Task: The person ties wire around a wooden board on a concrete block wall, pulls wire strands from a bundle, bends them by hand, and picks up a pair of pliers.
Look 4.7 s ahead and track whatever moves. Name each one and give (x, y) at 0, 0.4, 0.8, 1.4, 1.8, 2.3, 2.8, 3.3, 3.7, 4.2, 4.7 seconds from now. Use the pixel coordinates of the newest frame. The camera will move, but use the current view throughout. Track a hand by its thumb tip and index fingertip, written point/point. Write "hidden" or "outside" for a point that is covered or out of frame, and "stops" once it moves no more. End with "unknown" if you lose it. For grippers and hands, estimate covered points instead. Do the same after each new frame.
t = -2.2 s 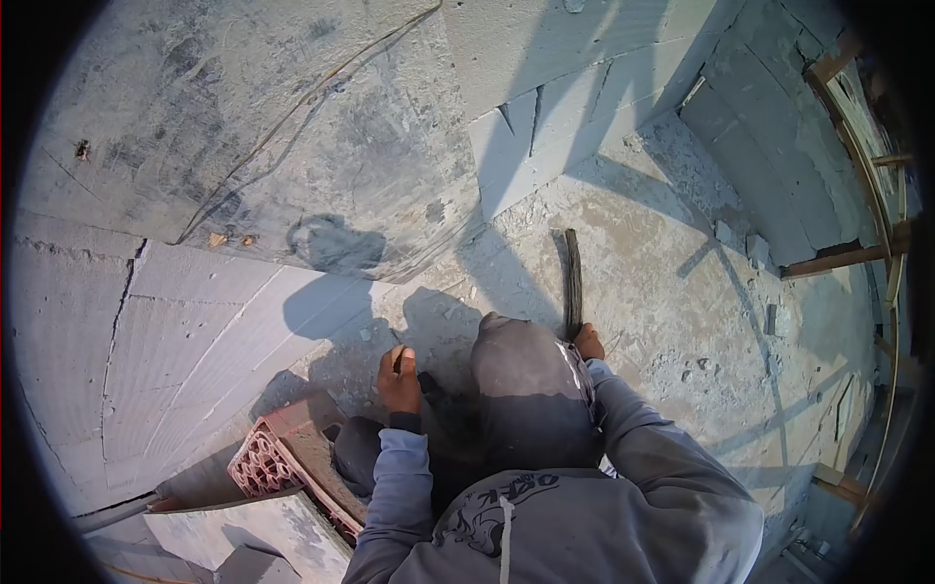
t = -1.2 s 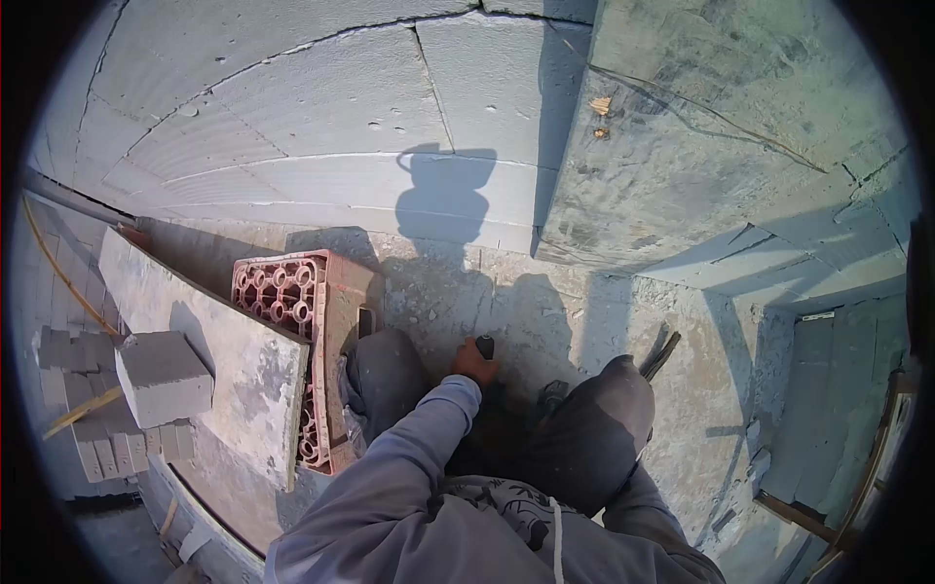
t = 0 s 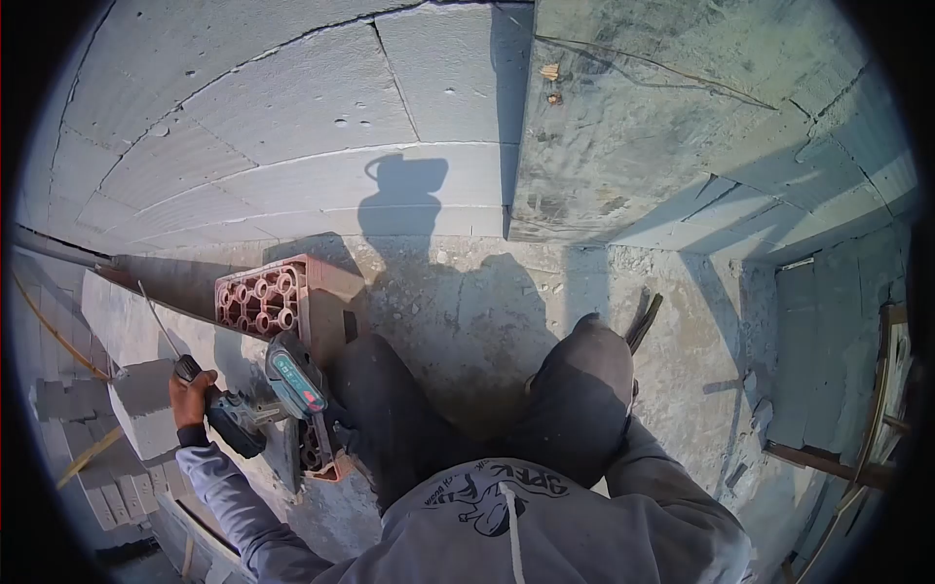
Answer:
teal and black cordless drill: (257, 409) (249, 379) (249, 380) (253, 368) stops
long curved bundle of dark wire: (636, 336) (611, 371) (603, 376) (620, 441) (609, 504) (565, 555) outside (629, 583) (652, 483) stops
single thin wire strand: hidden hidden hidden hidden hidden hidden (567, 442) (567, 442) (567, 442) (594, 423) (625, 394)
left hand: (207, 375)/(199, 374) (214, 348)/(200, 344) (206, 336)/(190, 331) (242, 204)/(236, 195) (441, 267)/(438, 247) (708, 226)/(653, 205) (701, 98)/(647, 115) (570, 378)/(546, 355) (474, 479)/(479, 449) (471, 455)/(470, 433) (479, 454)/(476, 431)
right hand: (577, 368)/(596, 367) (598, 376)/(612, 380) (608, 378)/(617, 381) (632, 428)/(634, 440) (649, 497)/(645, 500) (624, 557)/(621, 562) outside (700, 567)/(695, 568) (613, 457)/(610, 465) (601, 416)/(596, 421) (633, 387)/(627, 393)

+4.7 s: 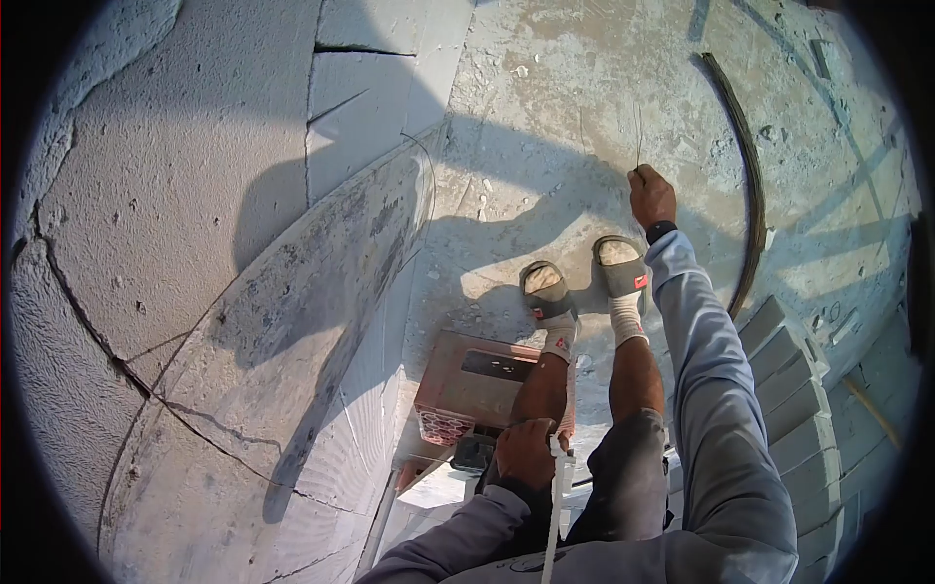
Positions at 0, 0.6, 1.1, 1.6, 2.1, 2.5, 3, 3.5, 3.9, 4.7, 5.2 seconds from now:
single thin wire strand: (638, 161) (621, 162) (711, 190) hidden hidden outside outside outside outside hidden hidden
left hand: (561, 436)/(549, 423) (563, 436)/(549, 424) (537, 443)/(528, 432) outside unknown
right hand: (632, 173)/(636, 177) (613, 178)/(619, 184) (711, 224)/(712, 232) unknown

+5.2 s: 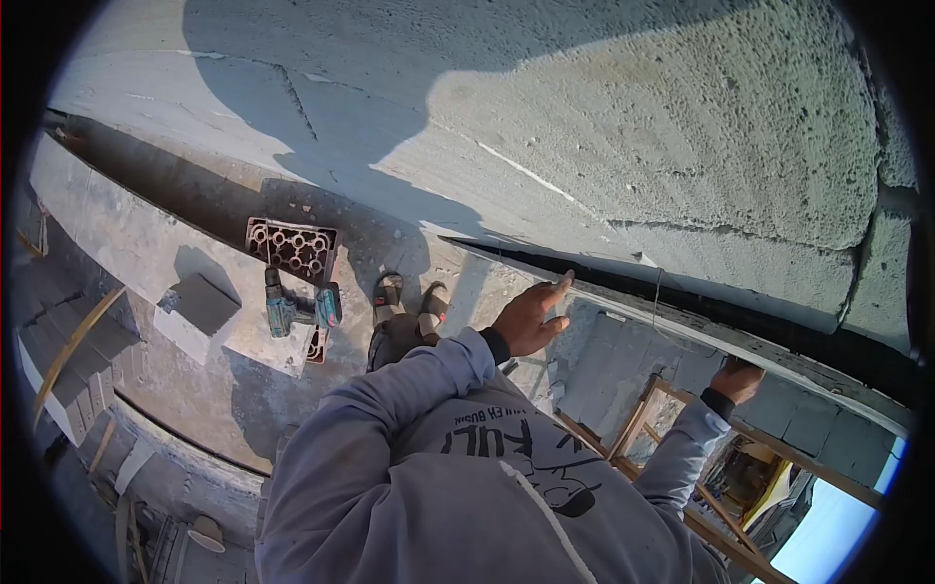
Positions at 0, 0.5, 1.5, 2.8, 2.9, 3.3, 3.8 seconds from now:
single thin wire strand: (709, 352) (747, 368) (823, 404) (853, 420) (848, 409) (842, 448) (859, 415)
left hand: (564, 323)/(565, 273) (566, 320)/(567, 273) (578, 316)/(564, 277) (810, 382)/(845, 372) (812, 381)/(847, 374) (811, 381)/(846, 373) (811, 384)/(846, 366)
right hand: (737, 353)/(756, 344) (735, 353)/(756, 347) (827, 409)/(826, 394) (846, 421)/(849, 417) (836, 413)/(838, 408) (836, 447)/(836, 440) (850, 415)/(849, 420)

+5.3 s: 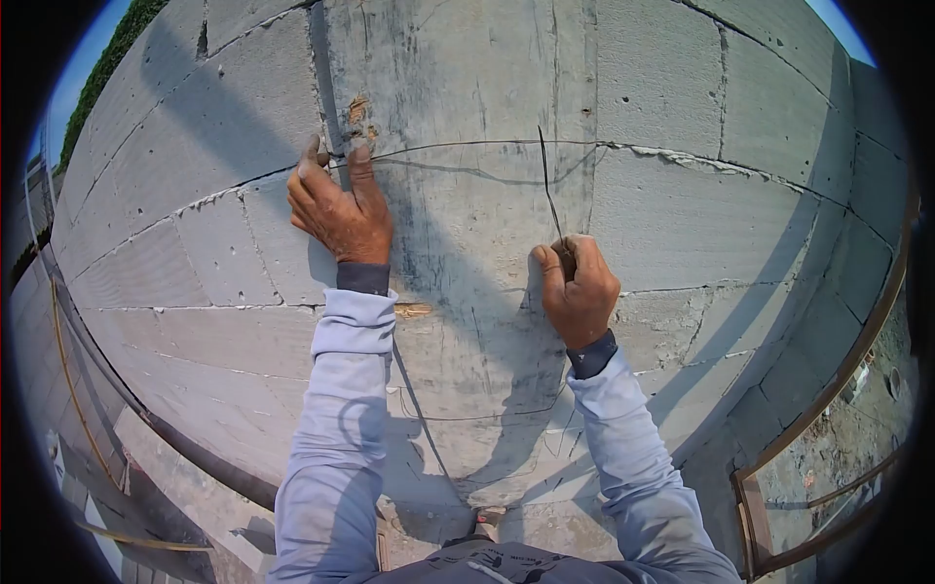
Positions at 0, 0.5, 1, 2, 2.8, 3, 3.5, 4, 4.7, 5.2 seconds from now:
single thin wire strand: (560, 237) (550, 239) (554, 246) (599, 394) (616, 457) (611, 451) (666, 459) (678, 506) (672, 557) (657, 553)
left hand: (367, 149)/(319, 144) (362, 146)/(339, 144) (332, 146)/(317, 145) (339, 154)/(326, 153) (357, 151)/(340, 158) (357, 150)/(336, 160) (377, 252)/(346, 236) (654, 521)/(660, 515) (638, 556)/(633, 561) (625, 552)/(621, 555)
right hand: (543, 249)/(561, 252) (548, 256)/(570, 257) (548, 265)/(575, 260) (595, 405)/(595, 416) (611, 457)/(596, 469) (607, 451)/(592, 464) (684, 442)/(659, 446) (747, 475)/(724, 472) (671, 555)/(652, 560) outside

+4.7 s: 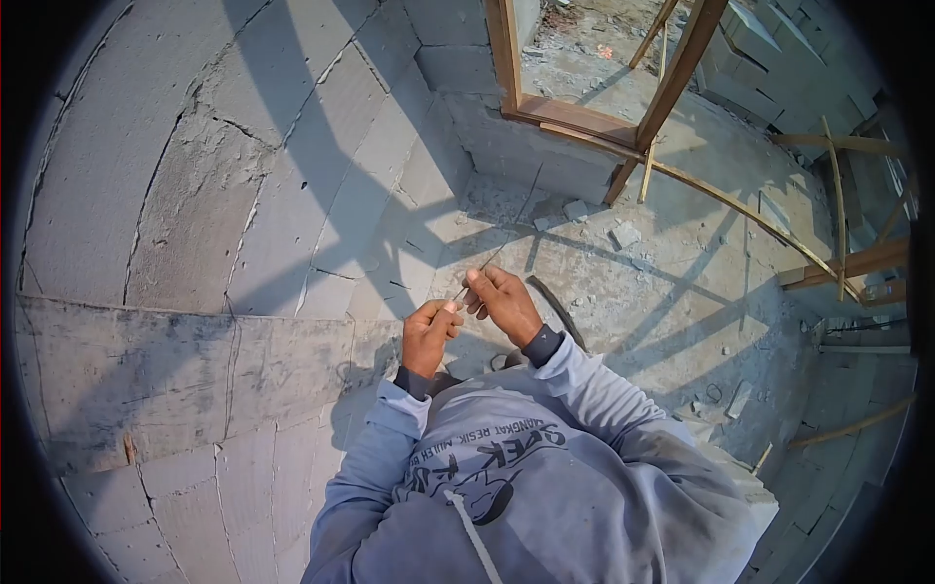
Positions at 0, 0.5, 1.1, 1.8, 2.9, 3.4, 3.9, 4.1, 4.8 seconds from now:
single thin wire strand: (485, 266) (480, 269) (446, 290) (262, 416) (244, 425) (281, 427) (343, 418) (368, 398) (555, 315)
left hand: (451, 306)/(461, 308) (445, 309)/(452, 310) (440, 311)/(451, 306) (268, 475)/(273, 463) (274, 468)/(282, 459) (307, 470)/(313, 462) (346, 441)/(358, 435) (370, 425)/(381, 418) (532, 342)/(532, 344)
right hand: (473, 271)/(471, 290) (511, 304)/(514, 313) (452, 355)/(454, 347) (361, 430)/(368, 422) (438, 422)/(445, 415) (440, 435)/(450, 426) (495, 414)/(506, 408) (514, 411)/(526, 404) (601, 361)/(604, 366)

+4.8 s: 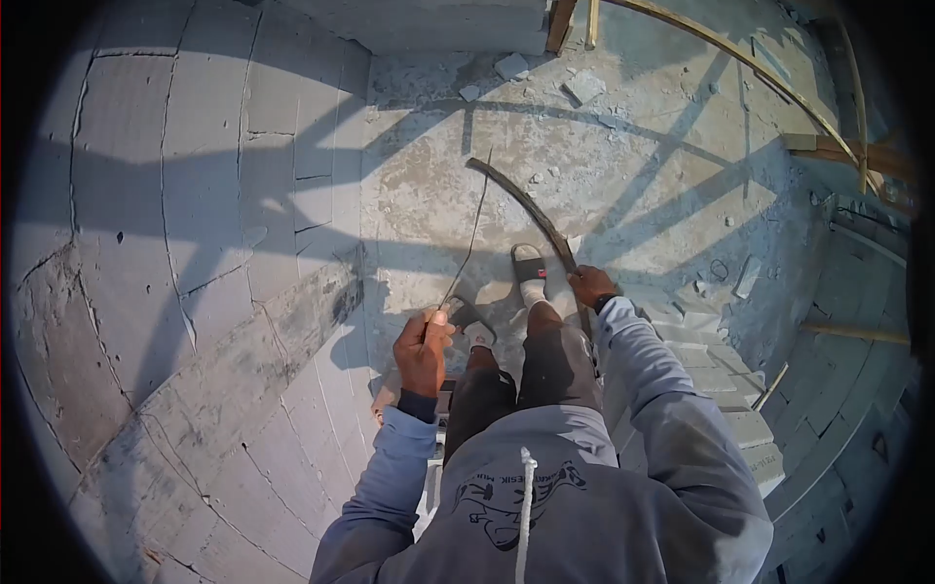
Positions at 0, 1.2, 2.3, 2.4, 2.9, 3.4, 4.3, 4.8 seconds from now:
long curved bundle of dark wire: (562, 251) (561, 236) outside outside outside outside outside outside
single thin wire strand: (467, 260) (434, 231) outside outside outside outside outside outside
left hand: (436, 315)/(442, 310) (435, 250)/(451, 259) outside outside outside outside outside/(654, 582) outside
right hand: (569, 275)/(574, 277) (566, 257)/(573, 246) outside outside outside outside outside outside

